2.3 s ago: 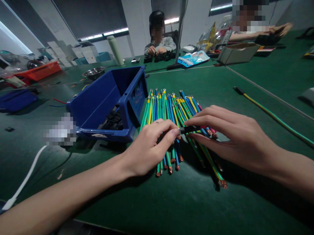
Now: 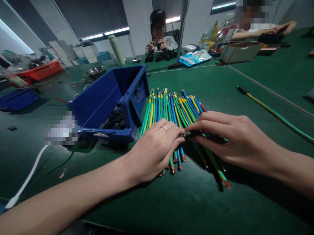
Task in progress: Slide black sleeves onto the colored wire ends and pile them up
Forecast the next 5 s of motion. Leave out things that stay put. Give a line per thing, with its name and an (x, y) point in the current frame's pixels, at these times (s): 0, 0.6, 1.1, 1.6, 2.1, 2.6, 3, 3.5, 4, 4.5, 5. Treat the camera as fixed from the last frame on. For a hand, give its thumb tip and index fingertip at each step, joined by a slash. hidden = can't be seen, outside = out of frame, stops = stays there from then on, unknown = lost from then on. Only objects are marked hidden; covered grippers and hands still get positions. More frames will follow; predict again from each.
red wire with ring terminal: (206, 135) (207, 137) (207, 135) (208, 133) (209, 132) (209, 131) (209, 132) (210, 128) (208, 130) stops
left hand: (183, 140)/(185, 138) (181, 136)/(183, 149) (184, 135)/(181, 151) (187, 131)/(187, 148) (188, 138)/(187, 140) (189, 140)/(186, 139) (190, 142)/(185, 141) (191, 140)/(185, 139) (186, 129)/(187, 144) stops
right hand: (195, 137)/(188, 134) (197, 136)/(188, 134) (199, 136)/(188, 135) (199, 135)/(191, 130) (200, 133)/(193, 132) (199, 132)/(192, 133) (200, 134)/(193, 135) (200, 132)/(194, 125) (198, 134)/(192, 130) stops

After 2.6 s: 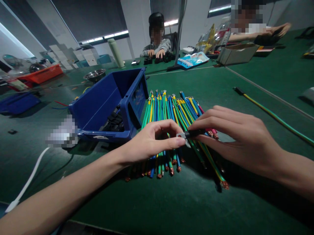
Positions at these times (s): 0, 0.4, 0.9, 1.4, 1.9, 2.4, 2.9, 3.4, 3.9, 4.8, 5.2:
red wire with ring terminal: (206, 133) (206, 133) (207, 129) (205, 131) (206, 131) (207, 133) (207, 133) (206, 133) (205, 134) (206, 129) (205, 120)
black sleeve: (195, 133) (195, 134) (195, 132) (192, 131) (192, 131) (194, 132) (193, 133) (192, 134) (190, 134) (191, 130) (190, 122)
left hand: (187, 141)/(184, 141) (187, 143)/(183, 142) (188, 141)/(183, 140) (184, 131)/(185, 145) (186, 132)/(185, 146) (184, 132)/(186, 146) (185, 134)/(186, 149) (184, 134)/(184, 150) (183, 133)/(182, 147) (183, 129)/(180, 141) (177, 124)/(179, 132)
right hand: (196, 133)/(190, 134) (198, 135)/(191, 136) (197, 134)/(191, 127) (196, 135)/(190, 131) (197, 134)/(190, 131) (197, 135)/(189, 132) (197, 135)/(189, 133) (195, 135)/(187, 134) (195, 136)/(187, 134) (196, 132)/(188, 129) (199, 127)/(191, 123)

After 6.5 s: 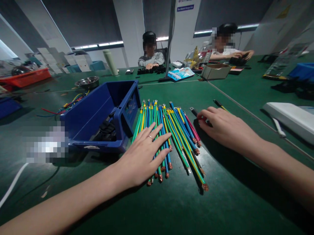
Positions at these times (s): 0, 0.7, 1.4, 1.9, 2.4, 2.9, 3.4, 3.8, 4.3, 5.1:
red wire with ring terminal: (204, 119) (218, 111) (222, 109) (223, 112) stops
black sleeve: (195, 113) (213, 106) (214, 104) (212, 105) stops
green-yellow wire with terminal: hidden hidden hidden hidden hidden (176, 128) (181, 129) (190, 117) (215, 106) (192, 124)
left hand: (169, 150)/(171, 135) (168, 149)/(171, 135) (168, 149)/(171, 136) (168, 150)/(171, 135) (168, 151)/(171, 137) (168, 149)/(167, 135) (167, 149)/(167, 135) (167, 150)/(167, 136) (167, 149)/(171, 134) (172, 158)/(182, 143)
right hand: (199, 122)/(197, 120) (211, 113)/(209, 111) (219, 108)/(226, 110) (214, 108)/(215, 105) (177, 159)/(169, 124) (172, 155)/(165, 134) (182, 129)/(171, 126) (193, 110)/(186, 116) (204, 111)/(200, 108) (187, 125)/(192, 126)

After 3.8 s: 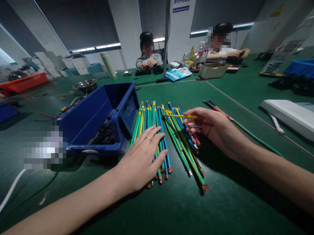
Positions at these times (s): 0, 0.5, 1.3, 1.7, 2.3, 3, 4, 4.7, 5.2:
green-yellow wire with terminal: (189, 117) (213, 105) (191, 124) (190, 125) (192, 121) (183, 132) (181, 131) (180, 130) (180, 128)
left hand: (167, 151)/(166, 136) (166, 150)/(170, 134) (172, 159)/(182, 143) (170, 154)/(176, 143) (171, 156)/(175, 140) (170, 156)/(176, 151) (171, 158)/(177, 150) (169, 155)/(175, 146) (169, 155)/(177, 147)
right hand: (191, 110)/(184, 116) (202, 110)/(198, 107) (186, 125)/(191, 126) (183, 127)/(189, 127) (184, 123)/(191, 131) (178, 137)/(178, 143) (178, 135)/(176, 139) (179, 134)/(175, 141) (179, 132)/(179, 142)

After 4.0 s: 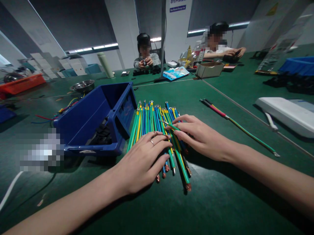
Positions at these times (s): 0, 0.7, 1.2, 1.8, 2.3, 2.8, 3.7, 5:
green-yellow wire with terminal: (178, 129) (177, 129) (177, 126) (179, 125) (188, 114) (185, 117) (175, 130) (185, 115)
left hand: (169, 156)/(174, 149) (167, 153)/(173, 144) (166, 154)/(174, 146) (170, 155)/(173, 145) (168, 155)/(174, 142) (162, 148)/(172, 137) (120, 124)/(119, 119) (121, 124)/(121, 117)
right hand: (175, 133)/(173, 138) (176, 133)/(173, 140) (175, 131)/(176, 141) (177, 129)/(178, 139) (184, 117)/(190, 126) (181, 119)/(185, 128) (175, 135)/(165, 130) (184, 116)/(189, 126)

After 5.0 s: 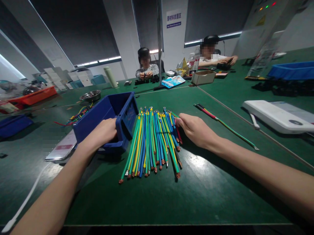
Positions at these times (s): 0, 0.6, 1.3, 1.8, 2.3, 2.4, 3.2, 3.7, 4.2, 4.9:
green-yellow wire with terminal: (178, 117) (182, 112) (172, 126) (171, 130) (171, 132) (171, 132) (175, 137) (175, 130) (174, 133) (173, 133)
black sleeve: hidden (105, 99) (152, 133) (151, 133) (151, 134) (151, 134) (159, 137) (162, 132) (161, 133) (160, 134)
left hand: (125, 127)/(125, 122) (105, 103)/(104, 97) (151, 133)/(153, 136) (150, 131)/(152, 138) (150, 131)/(152, 139) (152, 133)/(153, 139) (159, 141)/(162, 136) (153, 134)/(155, 133) (153, 134)/(156, 131) (152, 135)/(153, 131)
right hand: (176, 118)/(182, 127) (179, 116)/(177, 118) (172, 124)/(180, 132) (171, 128)/(177, 135) (170, 130)/(176, 136) (170, 130)/(175, 136) (167, 137)/(170, 139) (171, 129)/(173, 134) (168, 135)/(164, 131) (169, 135)/(164, 131)

